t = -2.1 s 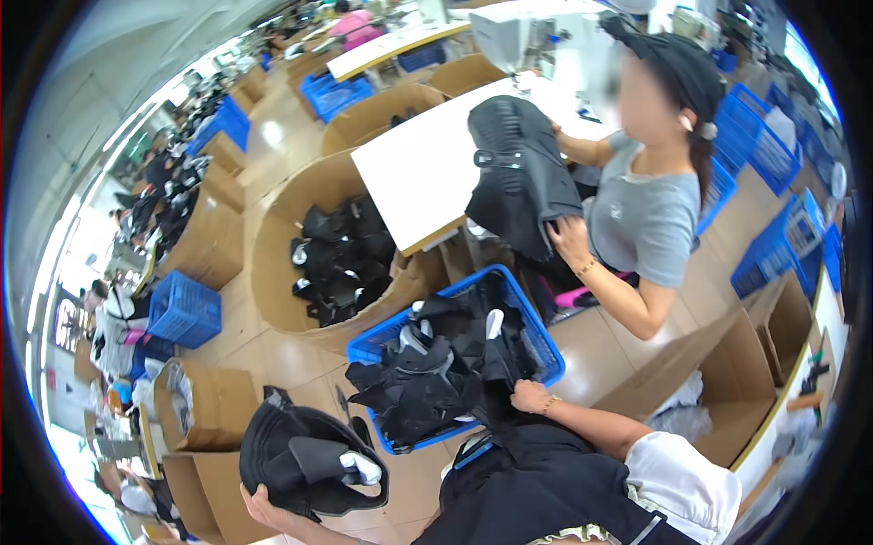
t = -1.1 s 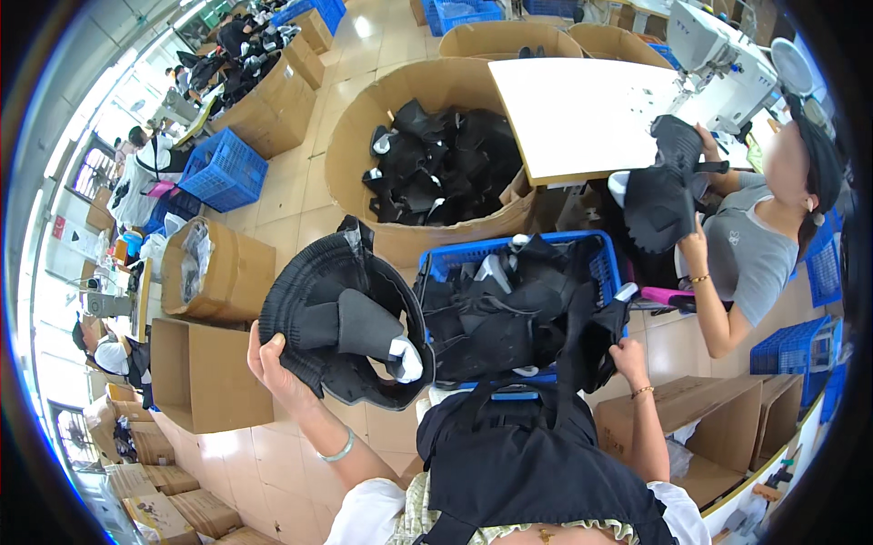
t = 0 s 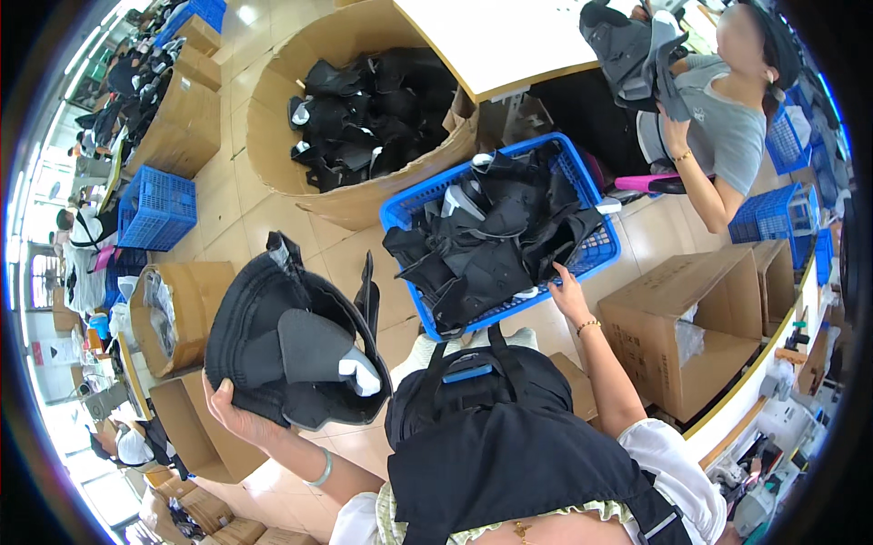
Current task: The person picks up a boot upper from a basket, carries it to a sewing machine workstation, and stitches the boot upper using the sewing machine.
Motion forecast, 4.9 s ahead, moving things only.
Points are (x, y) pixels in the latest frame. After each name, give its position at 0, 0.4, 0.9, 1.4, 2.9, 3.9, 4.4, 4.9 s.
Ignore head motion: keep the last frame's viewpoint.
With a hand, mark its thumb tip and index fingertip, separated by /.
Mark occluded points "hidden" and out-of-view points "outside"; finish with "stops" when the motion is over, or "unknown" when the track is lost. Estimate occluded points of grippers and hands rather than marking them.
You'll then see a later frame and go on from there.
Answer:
black boot upper with ribbed collar: (295, 341) (270, 293) (273, 225) (333, 369) (338, 493) outside outside outside
black boot upper with white tab: (562, 243) (494, 284) (494, 284) (494, 284) (494, 284) hidden hidden hidden
left hand: (220, 386)/(210, 356) (205, 320)/(202, 291) (225, 208)/(234, 180) (274, 331)/(306, 302) (327, 527)/(338, 530) outside outside outside
right hand: (551, 285)/(558, 264) (547, 319)/(547, 318) (448, 380)/(448, 380) (391, 435)/(391, 432) (360, 544)/(350, 532) outside outside outside

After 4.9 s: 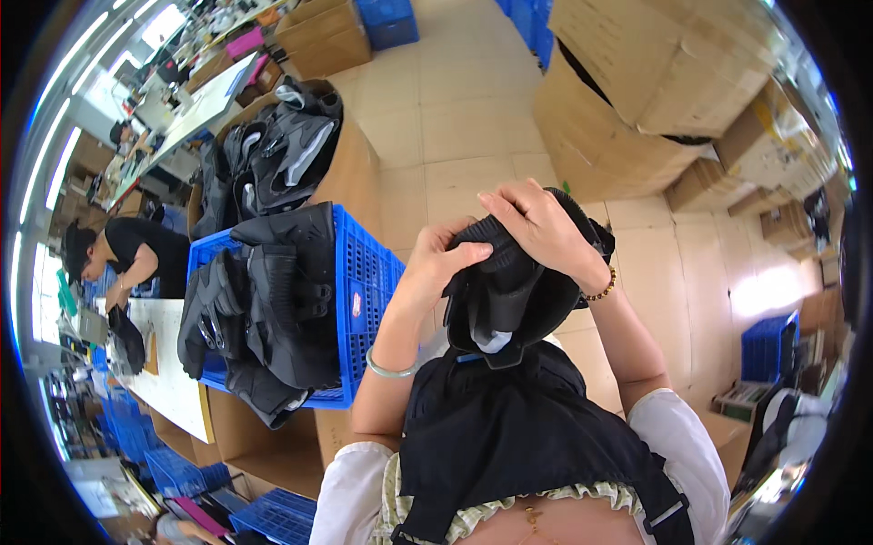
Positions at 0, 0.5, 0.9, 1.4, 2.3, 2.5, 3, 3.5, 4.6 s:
black boot upper with ribbed collar: (518, 279) (453, 65) (427, 7) outside outside outside outside outside outside
left hand: (486, 246)/(493, 243) (427, 43)/(436, 46) outside outside outside outside outside outside outside
right hand: (487, 201)/(507, 214) (486, 30)/(488, 29) (532, 106)/(534, 112) (473, 36)/(476, 40) (514, 33)/(514, 35) (509, 1)/(508, 3) (513, 6)/(511, 7) outside outside

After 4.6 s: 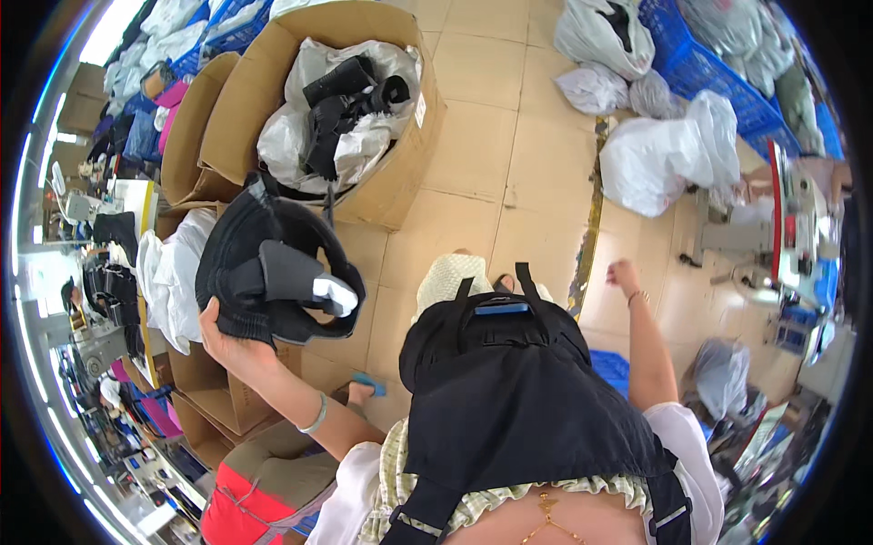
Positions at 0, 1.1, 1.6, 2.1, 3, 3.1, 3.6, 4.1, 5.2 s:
black boot upper with ribbed collar: (277, 267) outside outside outside (141, 74) (140, 77) (140, 78) (134, 85) (96, 149)
pink chair with brown backrest: (170, 109) (170, 109) (170, 109) (170, 109) (170, 109) (170, 109) (172, 110) (178, 118) (165, 142)
left hand: (210, 302)/(212, 283) outside outside outside (137, 77)/(134, 81) (135, 81)/(133, 83) (135, 78)/(135, 78) (127, 82)/(126, 90) (93, 151)/(93, 157)
right hand: (610, 267)/(609, 272) outside outside outside (234, 15)/(236, 16) (210, 27)/(211, 29) (159, 69)/(165, 67) (156, 77)/(157, 76) (117, 188)/(117, 191)

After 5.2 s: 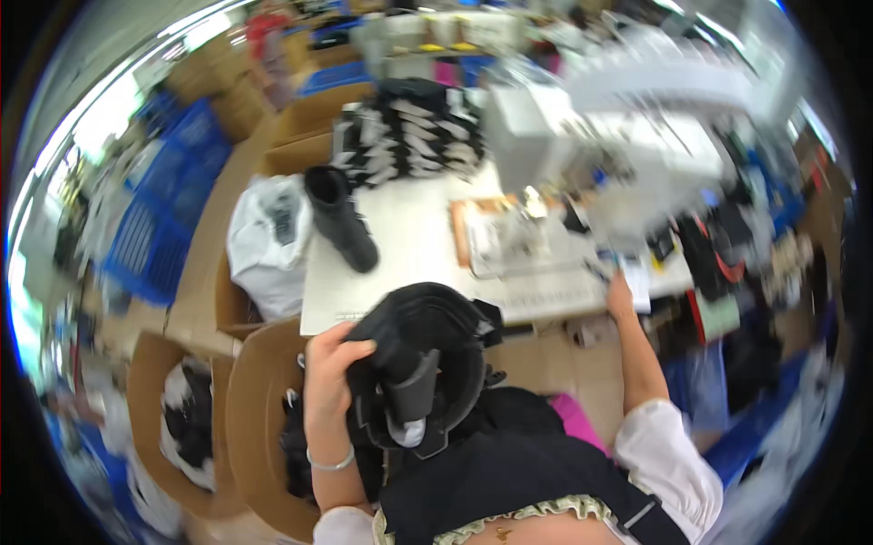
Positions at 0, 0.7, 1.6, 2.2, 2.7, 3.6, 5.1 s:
black boot upper with ribbed collar: (420, 365) (412, 258) (374, 238) (371, 231) (375, 226) stops
silver marking pen: hidden (600, 278) (487, 206) (401, 131) (409, 128) stops
left hand: (364, 349)/(368, 330) (375, 217)/(381, 214) (350, 192)/(362, 192) (360, 186)/(368, 190) (369, 178)/(378, 183) stops
right hand: (613, 284)/(616, 276) (607, 270)/(606, 258) (506, 199)/(500, 176) (377, 151)/(379, 155) (382, 153)/(386, 157) stops

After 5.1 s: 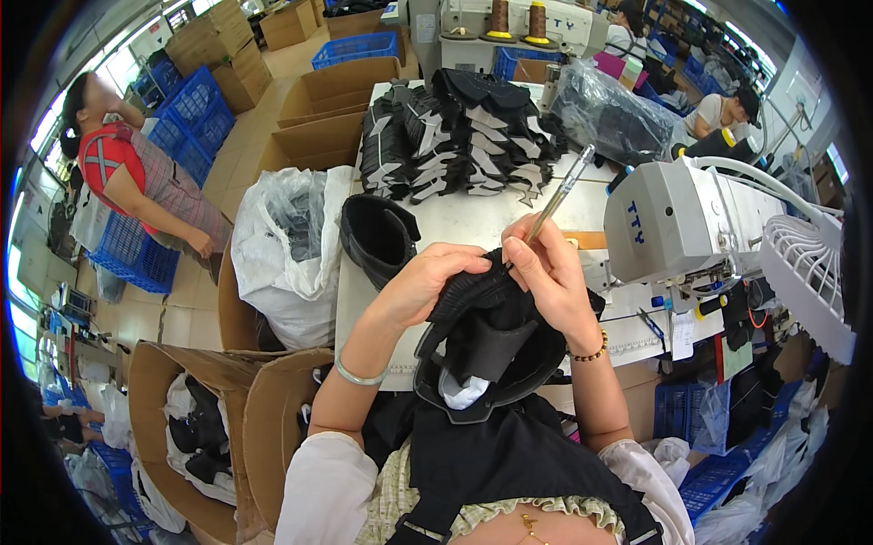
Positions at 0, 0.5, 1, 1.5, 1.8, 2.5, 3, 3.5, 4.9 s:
black boot upper with ribbed collar: (491, 337) (491, 335) (495, 333) (495, 329) (523, 309) (490, 313) (483, 303) (475, 298) (520, 306)
pink chair with brown backrest: (591, 454) (591, 454) (591, 454) (591, 454) (591, 454) (591, 454) (591, 454) (591, 454) (537, 505)
silver marking pen: (557, 202) (558, 198) (551, 256) (588, 196) (621, 163) (605, 222) (576, 304) (629, 375) hidden
left hand: (482, 263)/(494, 269) (483, 260)/(495, 267) (489, 269)/(499, 277) (450, 344)/(466, 289) (460, 363)/(472, 281) (429, 221)/(442, 259) (441, 218)/(456, 246) (445, 229)/(467, 231) (509, 475)/(505, 478)
right hand: (510, 243)/(513, 248) (512, 242)/(513, 244) (540, 218)/(532, 213) (543, 195)/(530, 221) (578, 160)/(560, 184) (569, 218)/(552, 233) (553, 262)/(551, 248) (613, 372)/(604, 377) (605, 293)/(601, 271)

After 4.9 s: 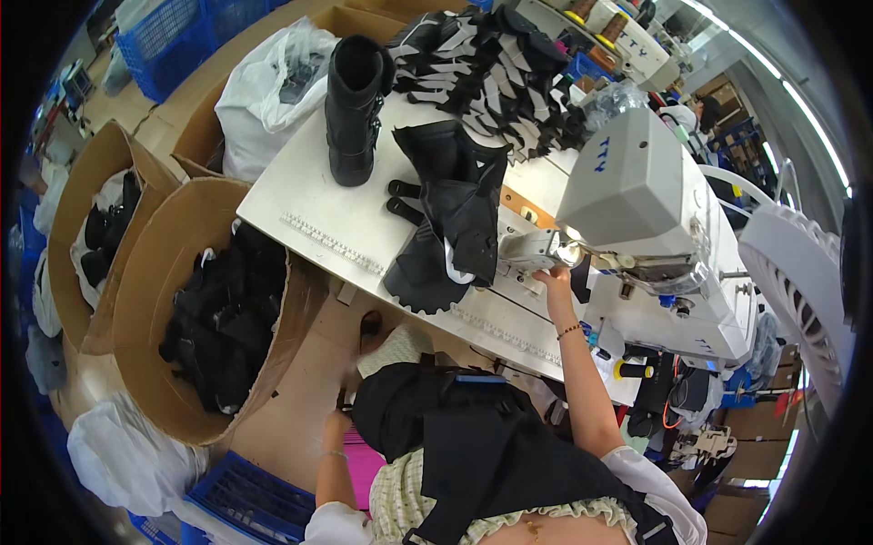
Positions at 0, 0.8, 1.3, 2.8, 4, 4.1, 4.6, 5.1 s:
pink chair with brown backrest: (362, 466) (361, 488) (365, 447) (340, 455) stops
left hand: (351, 417)/(345, 419) (371, 434)/(369, 439) (393, 376)/(393, 379) (459, 337)/(458, 339) (499, 319)/(498, 321) (500, 317)/(499, 320) (478, 326)/(479, 326) (466, 373)/(466, 372)
right hand: (538, 276)/(546, 256) (568, 270)/(568, 262) (576, 289)/(577, 284) (552, 250)/(555, 241) (622, 196)/(616, 189) (620, 197)/(615, 190) (594, 229)/(591, 218) (573, 260)/(574, 248)

